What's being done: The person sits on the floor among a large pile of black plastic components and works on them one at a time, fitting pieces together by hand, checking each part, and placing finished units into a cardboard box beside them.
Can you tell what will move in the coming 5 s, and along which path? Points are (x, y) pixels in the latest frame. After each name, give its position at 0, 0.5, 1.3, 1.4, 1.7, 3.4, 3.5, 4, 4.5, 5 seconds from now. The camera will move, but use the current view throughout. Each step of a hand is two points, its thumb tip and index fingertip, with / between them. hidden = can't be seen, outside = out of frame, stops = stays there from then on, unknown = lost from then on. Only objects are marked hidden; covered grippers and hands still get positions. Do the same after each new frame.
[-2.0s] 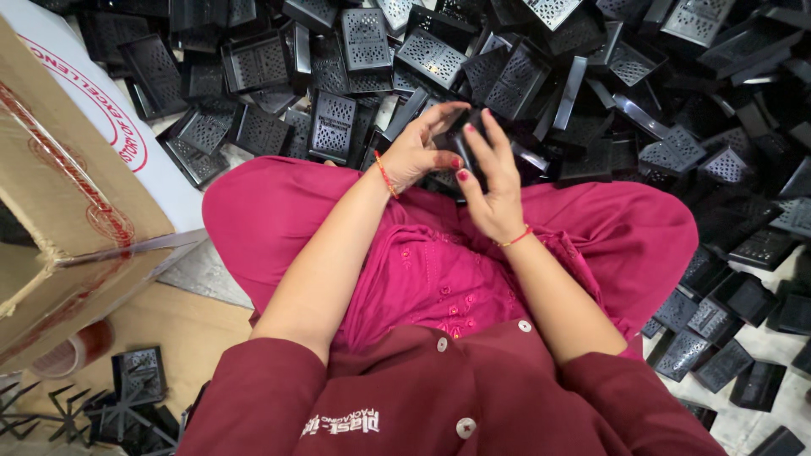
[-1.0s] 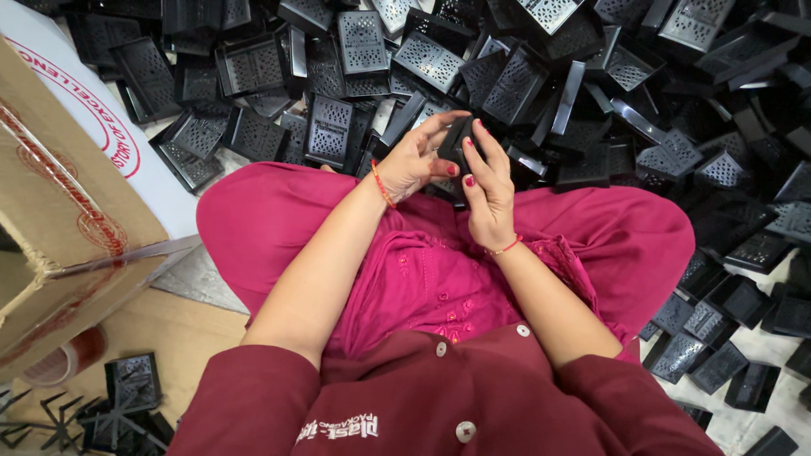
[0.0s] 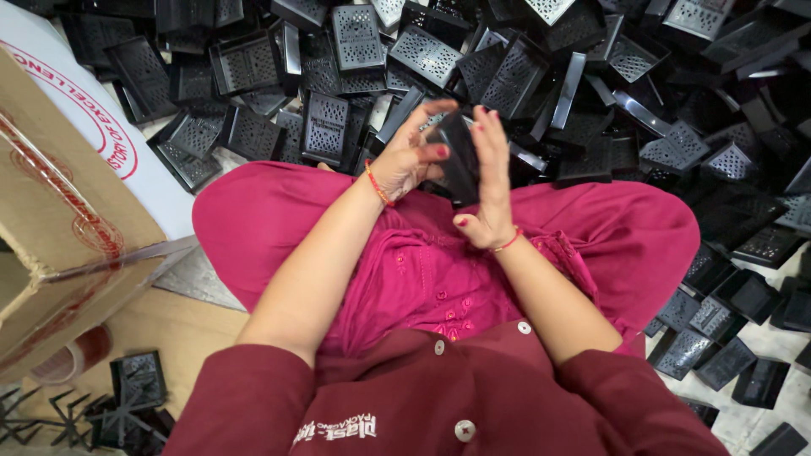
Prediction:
black plastic case: (455, 155) (442, 129) hidden hidden hidden hidden hidden hidden hidden hidden
black perforated plastic tray: hidden hidden hidden hidden hidden (445, 124) (446, 124) (427, 103) (402, 83) (411, 113)
black perforated plastic tray: hidden hidden hidden hidden hidden hidden hidden outside (473, 100) (462, 98)
left hand: (443, 147)/(448, 101) (411, 110)/(431, 90) outside outside (100, 168)/(59, 138) (420, 90)/(462, 81) (421, 90)/(463, 82) (395, 70)/(441, 53) (360, 55)/(408, 27) (379, 88)/(412, 57)
right hand: (454, 208)/(477, 126) (471, 165)/(477, 139) (448, 153)/(447, 145) (442, 158)/(441, 150) (443, 168)/(442, 160) outside outside outside (479, 128)/(496, 84) (461, 139)/(472, 99)

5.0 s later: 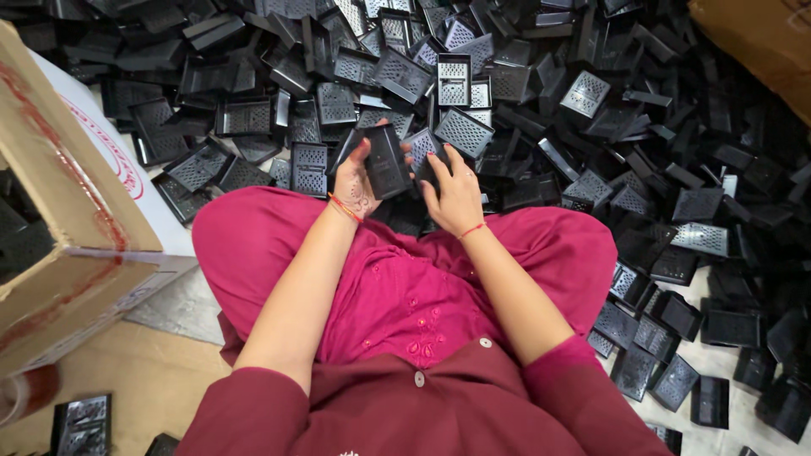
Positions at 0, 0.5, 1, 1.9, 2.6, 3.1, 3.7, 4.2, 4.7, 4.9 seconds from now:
black perforated plastic tray: (385, 161) (348, 174) (362, 174) (410, 206) (417, 200) (416, 201) (405, 187) (399, 198) hidden hidden
black perforated plastic tray: (424, 152) (394, 164) (416, 166) (426, 202) (424, 199) (422, 198) (410, 186) (401, 194) hidden hidden
left hand: (360, 139)/(386, 121) (310, 151)/(353, 134) (332, 150)/(372, 145) (405, 194)/(415, 163) (419, 214)/(421, 172) (405, 191)/(409, 162) (393, 170)/(403, 153) (397, 184)/(382, 175) unknown
right hand: (426, 184)/(432, 153) (382, 184)/(413, 134) (439, 162)/(440, 150) (421, 219)/(437, 185) (432, 215)/(426, 187) (413, 233)/(430, 182) (424, 215)/(426, 192) (416, 224)/(421, 204) (461, 187)/(469, 173) (467, 188)/(483, 166)

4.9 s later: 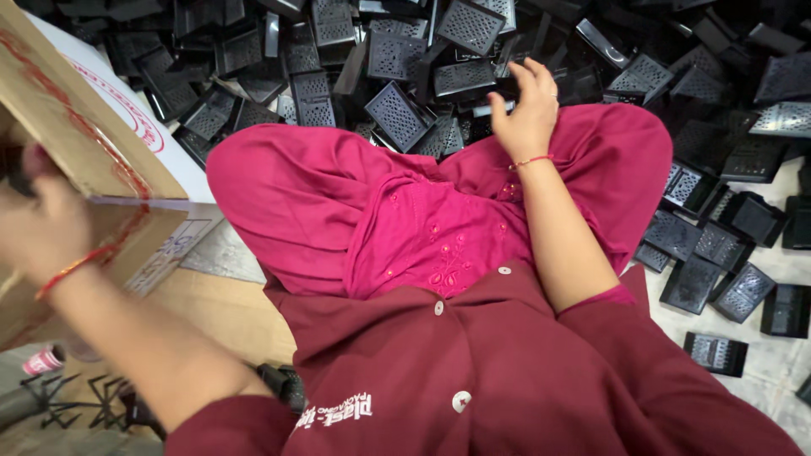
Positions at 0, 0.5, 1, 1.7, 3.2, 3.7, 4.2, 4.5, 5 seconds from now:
black perforated plastic tray: hidden (469, 70) (409, 112) (408, 111) (430, 114) (429, 111) (427, 108) (416, 97) (393, 111)
black perforated plastic tray: hidden hidden hidden (491, 64) (445, 109) (437, 109) (434, 105) (421, 94) (395, 107)
left hand: (53, 169)/(31, 158) (406, 81)/(417, 71) (386, 79)/(407, 77) (381, 82)/(416, 77) (428, 114)/(433, 67) (431, 121)/(434, 75) (411, 99)/(421, 69) (389, 83)/(409, 62) (362, 88)/(362, 90)
right hand: (491, 99)/(508, 69) (468, 111)/(479, 98) (438, 135)/(442, 109) (497, 33)/(512, 12) (450, 128)/(455, 84) (446, 130)/(438, 94) (429, 151)/(447, 83) (449, 122)/(450, 90) (431, 144)/(439, 129)

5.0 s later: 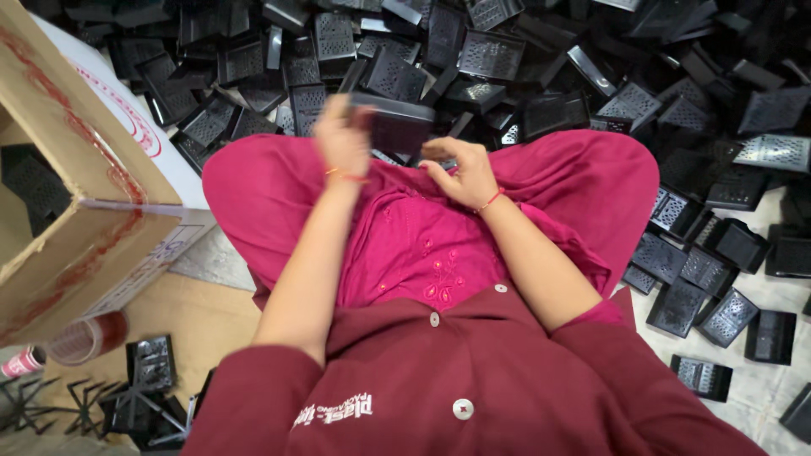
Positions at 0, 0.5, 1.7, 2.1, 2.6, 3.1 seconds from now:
black perforated plastic tray: hidden hidden (452, 95) (431, 113) (433, 140) (432, 131)
black perforated plastic tray: hidden hidden hidden (489, 18) (447, 118) (449, 117)
left hand: (361, 103)/(361, 104) outside (413, 93)/(427, 86) (410, 88)/(429, 70) (411, 84)/(436, 80) (417, 96)/(442, 83)
right hand: (426, 159)/(435, 145) (482, 108)/(474, 87) outside (497, 25)/outside (455, 132)/(464, 114) (436, 138)/(457, 106)

